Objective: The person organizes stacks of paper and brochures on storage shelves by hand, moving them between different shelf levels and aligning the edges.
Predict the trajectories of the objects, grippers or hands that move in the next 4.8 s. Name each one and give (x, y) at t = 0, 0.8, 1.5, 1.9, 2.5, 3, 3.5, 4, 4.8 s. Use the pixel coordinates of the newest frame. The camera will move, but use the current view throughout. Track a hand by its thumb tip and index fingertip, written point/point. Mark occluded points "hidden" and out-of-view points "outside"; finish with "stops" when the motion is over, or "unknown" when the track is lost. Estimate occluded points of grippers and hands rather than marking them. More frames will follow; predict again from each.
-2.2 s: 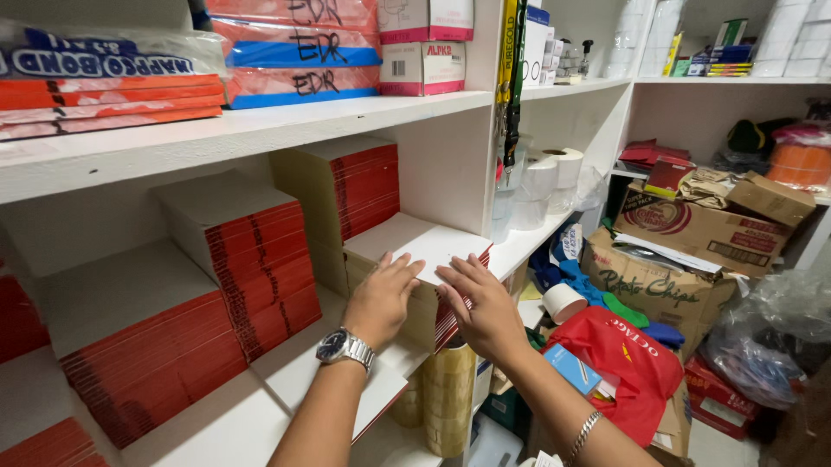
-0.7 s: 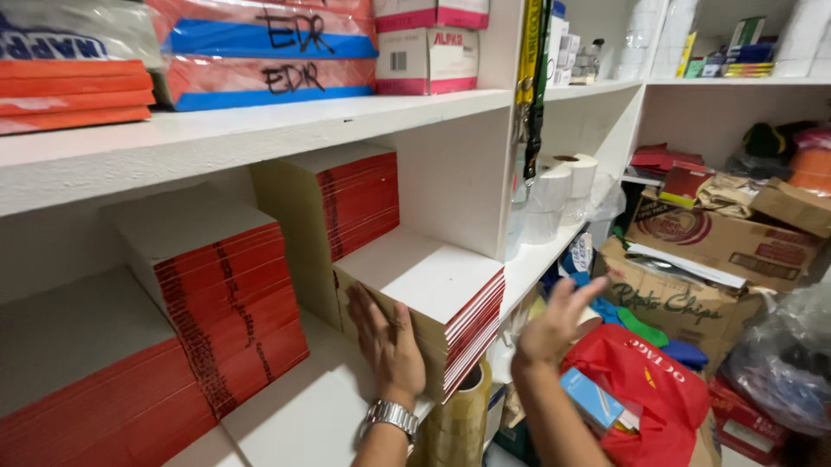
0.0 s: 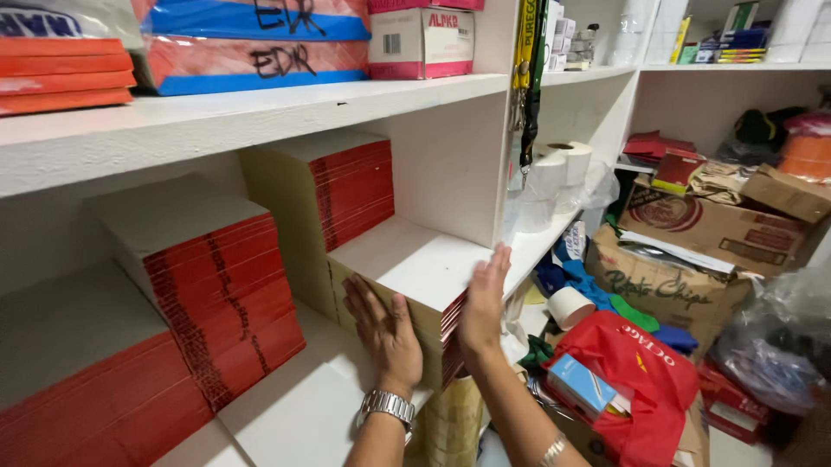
printed form pad with red binding: hidden hidden outside outside outside outside outside outside (479, 292)
left hand: (395, 298)/(354, 279) (400, 293)/(357, 275) (395, 286)/(346, 273) (607, 432)/(612, 393) outside outside outside outside (456, 342)/(431, 295)
right hand: (483, 263)/(503, 246) (475, 297)/(497, 288) (615, 410)/(630, 395) outside outside outside outside outside (500, 325)/(548, 289)

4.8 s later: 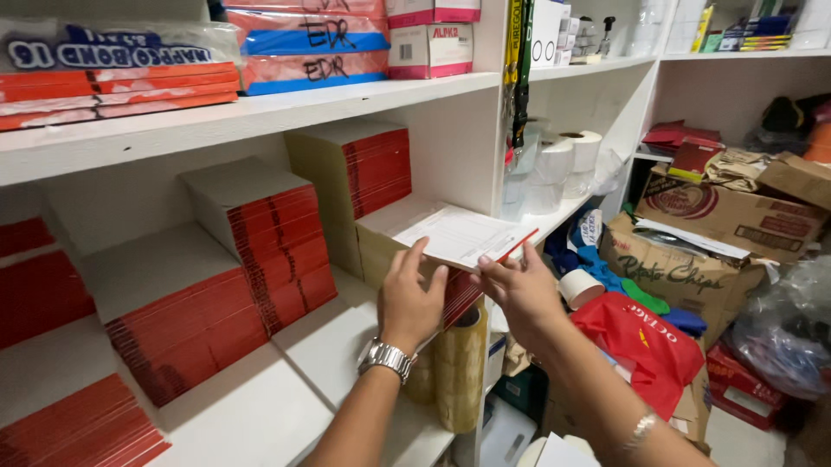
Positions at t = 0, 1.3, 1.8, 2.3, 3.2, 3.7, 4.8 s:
printed form pad with red binding: (465, 237) (416, 224) stops
white paper pad with red binding: (566, 454) (566, 454) outside outside (576, 466) outside (462, 239)
left hand: (444, 271)/(428, 238) (457, 307)/(449, 250) outside outside outside outside (438, 310)/(426, 246)
right hand: (476, 259)/(523, 240) (552, 404)/(575, 374) outside outside outside outside (471, 273)/(509, 255)

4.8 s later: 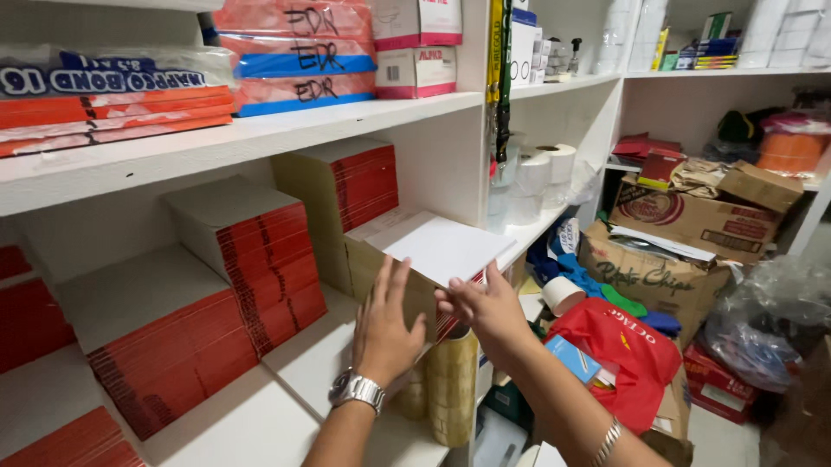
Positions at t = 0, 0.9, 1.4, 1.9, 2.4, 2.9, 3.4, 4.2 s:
white paper pad with red binding: (444, 248) (414, 230) (420, 233) stops
white paper pad with red binding: hidden hidden outside outside outside outside outside (599, 351)
left hand: (423, 319)/(409, 256) (427, 309)/(413, 245) (517, 374)/(520, 339) outside outside outside outside (579, 395)/(565, 359)
right hand: (454, 281)/(490, 262) (427, 264)/(456, 238) (552, 429)/(575, 405) outside outside outside outside (637, 418)/(643, 386)

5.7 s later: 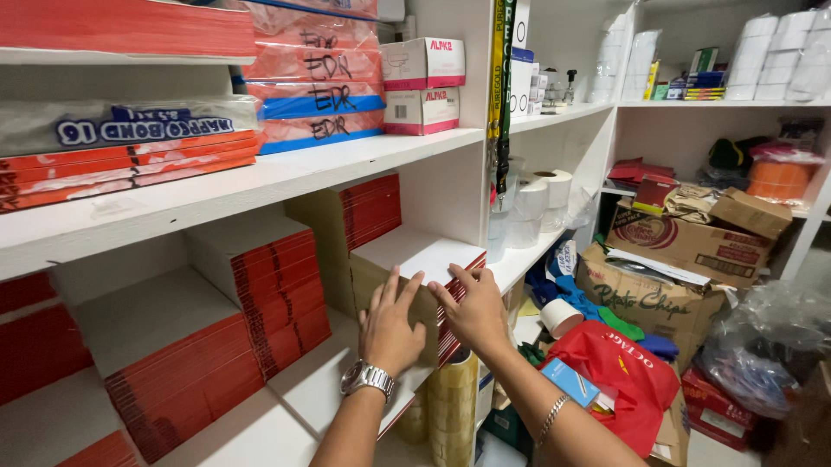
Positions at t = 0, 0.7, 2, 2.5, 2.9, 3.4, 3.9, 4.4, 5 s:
white paper pad with red binding: (418, 253) (437, 264) (437, 264) (437, 264) (437, 264) (437, 264) (437, 264) hidden hidden
white paper pad with red binding: outside outside outside outside outside (595, 361) (450, 280) (414, 264) (411, 256)
left hand: (419, 326)/(421, 272) (453, 346)/(452, 300) outside outside outside (597, 462)/(587, 394) (462, 358)/(437, 301) (424, 342)/(406, 282) (409, 327)/(394, 271)
right hand: (431, 280)/(453, 267) (553, 424)/(562, 410) outside outside outside (626, 422)/(635, 382) (482, 311)/(481, 287) (436, 301)/(464, 271) (424, 303)/(434, 276)

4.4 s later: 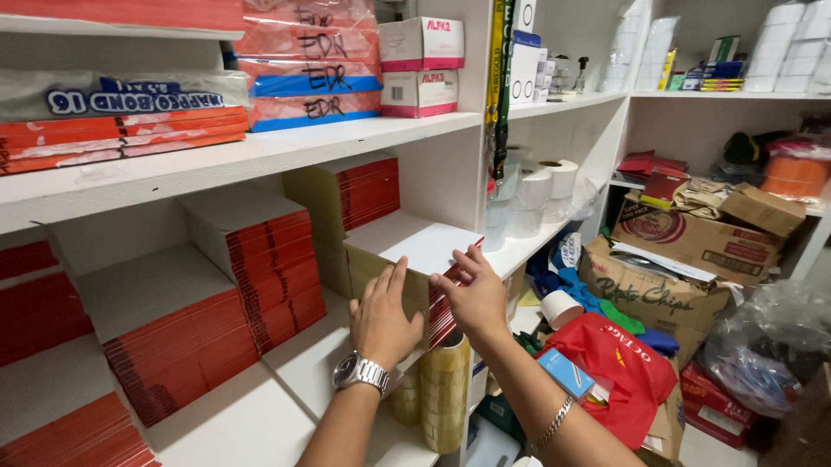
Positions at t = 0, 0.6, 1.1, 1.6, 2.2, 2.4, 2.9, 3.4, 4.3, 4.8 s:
white paper pad with red binding: outside outside outside outside outside outside outside outside (558, 406) (424, 293)
left hand: (418, 315)/(404, 258) (405, 302)/(393, 249) (471, 381)/(462, 337) outside outside outside outside outside (537, 420)/(519, 375) (412, 293)/(357, 264)
right hand: (432, 277)/(461, 251) (420, 279)/(431, 254) (523, 433)/(544, 405) outside outside outside outside outside outside/(577, 457) (456, 349)/(475, 320)

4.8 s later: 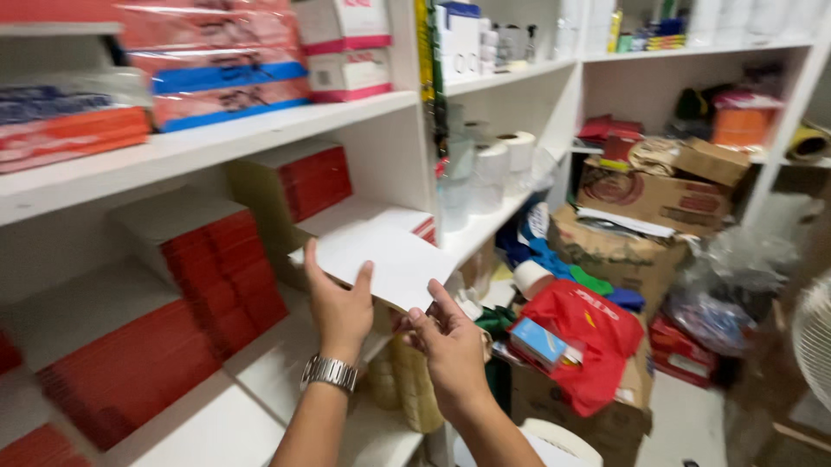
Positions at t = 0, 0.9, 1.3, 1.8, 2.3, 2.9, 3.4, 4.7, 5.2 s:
white paper pad with red binding: (379, 262) (370, 217) stops
white paper pad with red binding: hidden hidden hidden (515, 453) (541, 461) (541, 464) (540, 457) (546, 370) (396, 245)
left hand: (367, 263)/(311, 242) (383, 280)/(369, 236) (373, 279)/(358, 234) (406, 307)/(395, 269) outside/(516, 446) outside outside (530, 409)/(501, 361) (403, 261)/(354, 233)
right hand: (413, 311)/(433, 283) (389, 252)/(393, 234) (377, 250)/(395, 230) (469, 336)/(483, 315) outside outside outside (573, 457)/(602, 416) (422, 299)/(453, 252)

